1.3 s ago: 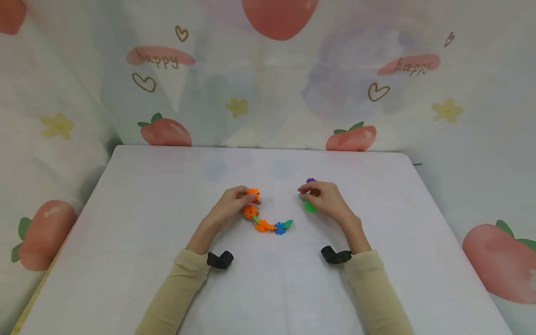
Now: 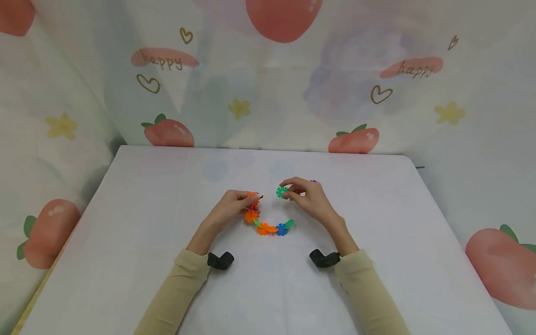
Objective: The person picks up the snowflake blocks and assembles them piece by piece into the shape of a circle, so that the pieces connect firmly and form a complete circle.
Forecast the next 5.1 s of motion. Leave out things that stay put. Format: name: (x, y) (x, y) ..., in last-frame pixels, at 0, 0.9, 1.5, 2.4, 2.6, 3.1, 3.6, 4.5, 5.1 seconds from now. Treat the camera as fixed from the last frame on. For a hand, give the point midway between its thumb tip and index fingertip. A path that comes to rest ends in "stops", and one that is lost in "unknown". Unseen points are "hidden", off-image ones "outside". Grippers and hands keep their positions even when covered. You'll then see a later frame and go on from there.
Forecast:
dark green snowflake block: (281, 193) (270, 193) (272, 196) (251, 186) (250, 187) (252, 192) (258, 196) (259, 198) (253, 201)
light green snowflake block: hidden hidden hidden (312, 209) (310, 213) (305, 208) (284, 193) (269, 194) (258, 196)
white snowflake block: hidden hidden hidden (248, 196) (249, 197) (250, 199) (255, 204) (255, 206) (250, 209)
left hand: (270, 199) (270, 201) (272, 201) (260, 190) (261, 191) (261, 192) (265, 197) stops
right hand: (291, 191) (279, 191) (279, 191) (323, 209) (322, 212) (317, 206) (294, 194) (281, 193) (325, 197)

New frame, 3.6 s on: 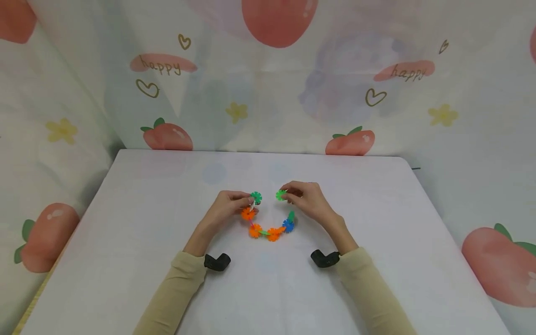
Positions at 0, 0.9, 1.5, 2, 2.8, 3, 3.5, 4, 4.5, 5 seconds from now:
dark green snowflake block: (256, 197) (257, 200) (251, 203) (249, 200) (248, 201) (248, 201) (248, 201) (249, 204) (249, 202) (244, 201)
light green snowflake block: (281, 195) (267, 196) (255, 198) (252, 194) (254, 197) (255, 197) (257, 199) (258, 201) (256, 197) (249, 196)
orange snowflake block: (318, 204) (318, 204) (318, 204) (315, 207) (287, 196) (279, 194) (267, 198) (266, 199) (263, 191) (255, 190)
white snowflake block: (253, 206) (252, 207) (248, 210) (246, 209) (247, 211) (247, 211) (247, 213) (247, 216) (250, 214) (245, 213)
right hand: (291, 195) (279, 194) (322, 199) (327, 207) (296, 196) (288, 194) (276, 195) (274, 197) (283, 186) (321, 183)

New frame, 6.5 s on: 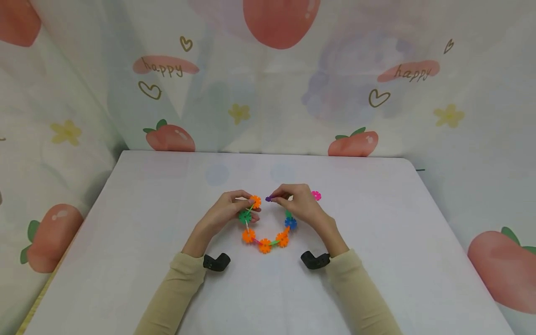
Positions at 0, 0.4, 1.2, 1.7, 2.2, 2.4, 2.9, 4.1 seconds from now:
pink snowflake block: (316, 195) (316, 195) (316, 195) (316, 195) (316, 195) (316, 195) (316, 196) (275, 204)
right hand: (281, 199) (276, 203) (275, 204) (282, 197) (315, 189) (324, 190) (325, 196) (286, 202)

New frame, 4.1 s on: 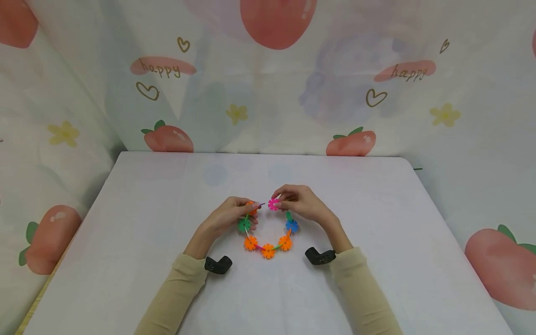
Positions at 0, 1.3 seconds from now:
right hand: (285, 202) (293, 223)

